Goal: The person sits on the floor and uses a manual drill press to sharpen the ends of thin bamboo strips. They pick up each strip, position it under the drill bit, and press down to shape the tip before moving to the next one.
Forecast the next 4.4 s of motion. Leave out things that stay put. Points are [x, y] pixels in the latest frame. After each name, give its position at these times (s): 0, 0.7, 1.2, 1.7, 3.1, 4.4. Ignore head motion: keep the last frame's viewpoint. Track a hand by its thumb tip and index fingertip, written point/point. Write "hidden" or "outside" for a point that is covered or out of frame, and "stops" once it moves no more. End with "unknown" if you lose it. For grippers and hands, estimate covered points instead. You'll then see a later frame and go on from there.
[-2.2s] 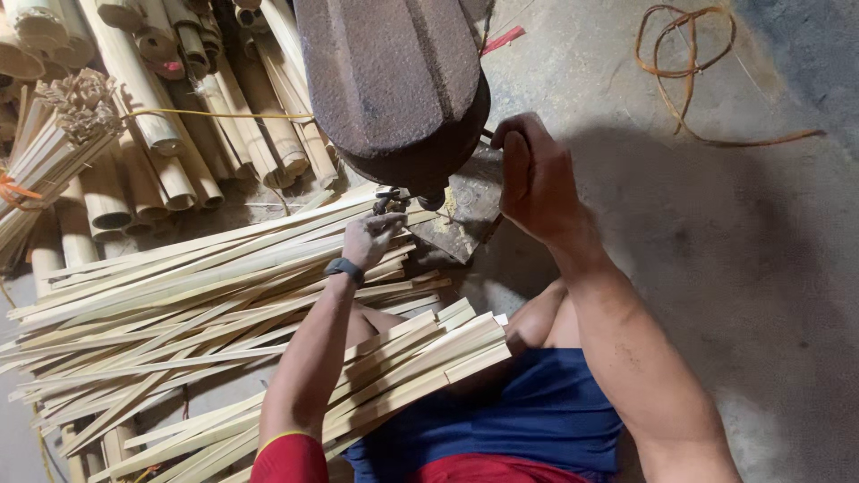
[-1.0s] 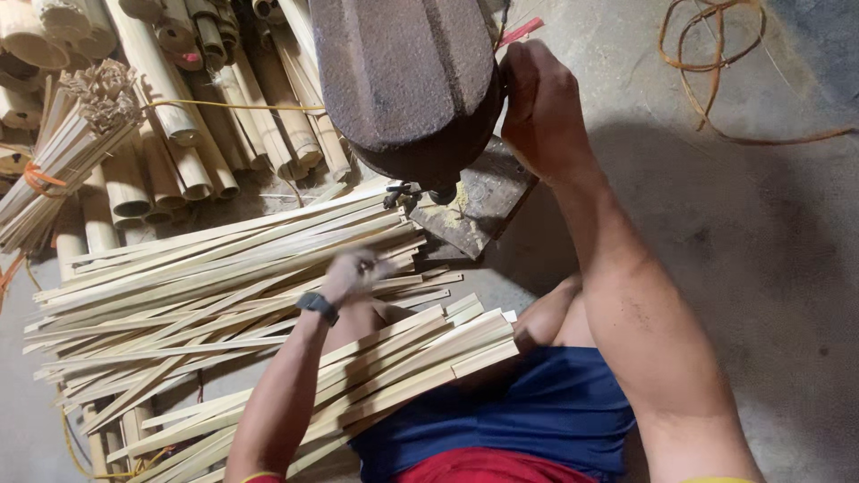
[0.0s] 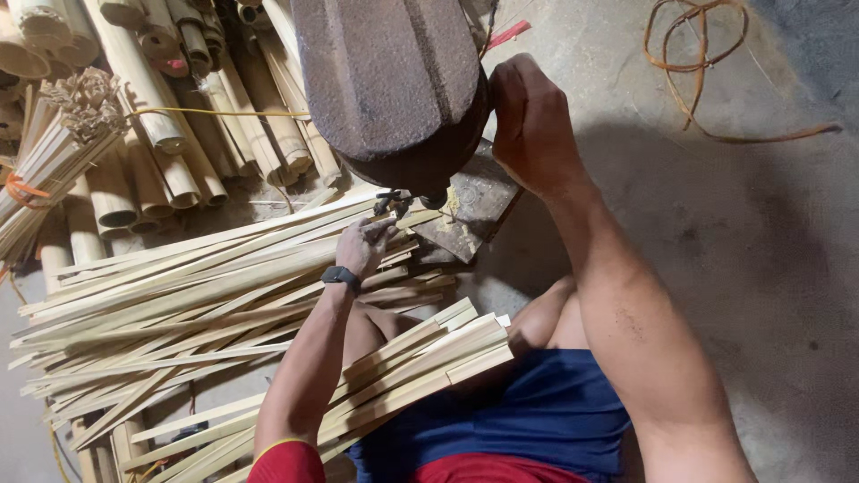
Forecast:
drill press feed lever: [501, 90] [506, 129] [506, 137] [505, 138] [505, 59] [504, 64]
thin bamboo strip: hidden hidden hidden hidden [293, 353] [243, 290]
left hand: [394, 231]/[393, 221] [398, 226]/[396, 215] [399, 226]/[396, 218] [399, 228]/[396, 219] [387, 271]/[389, 260] [394, 236]/[396, 226]
right hand: [500, 74]/[499, 93] [514, 119]/[505, 133] [515, 133]/[505, 142] [513, 140]/[506, 148] [510, 36]/[494, 68] [511, 46]/[495, 72]

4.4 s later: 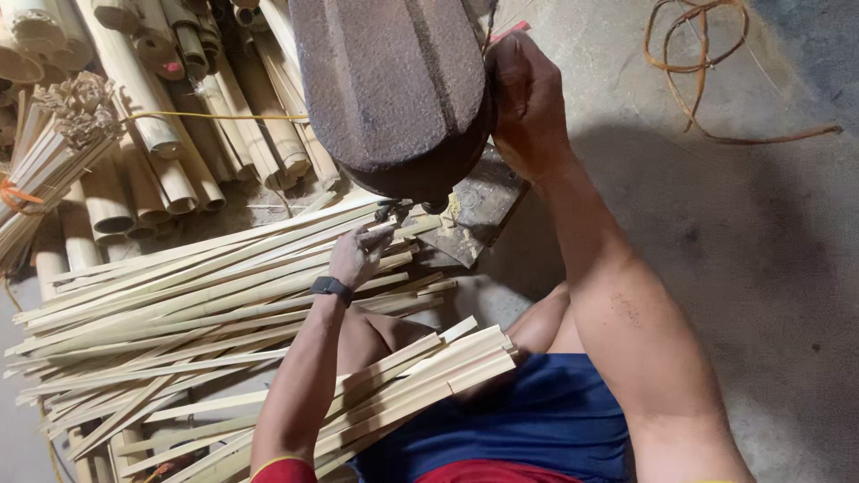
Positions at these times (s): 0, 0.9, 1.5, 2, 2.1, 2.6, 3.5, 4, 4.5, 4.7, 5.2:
drill press feed lever: [498, 70] [506, 131] [510, 160] [496, 33] [495, 36] [493, 43] [493, 61] [509, 132] [509, 149] [508, 154] [501, 100]
thin bamboo strip: hidden hidden hidden hidden hidden [277, 392] [241, 293] [241, 290] [241, 290] [241, 290] [245, 297]
left hand: [389, 241]/[390, 230] [393, 232]/[395, 222] [393, 233]/[395, 223] [365, 238]/[360, 223] [360, 250]/[346, 226] [374, 303]/[373, 302] [395, 232]/[394, 223] stops
right hand: [504, 53]/[488, 77] [530, 107]/[506, 146] [552, 136]/[511, 173] outside/[481, 55] [533, 0]/[478, 56] [528, 7]/[481, 60] [532, 31]/[478, 53] [545, 98]/[506, 138] [544, 118]/[510, 158] [542, 124]/[509, 162] [501, 102]/[506, 75]

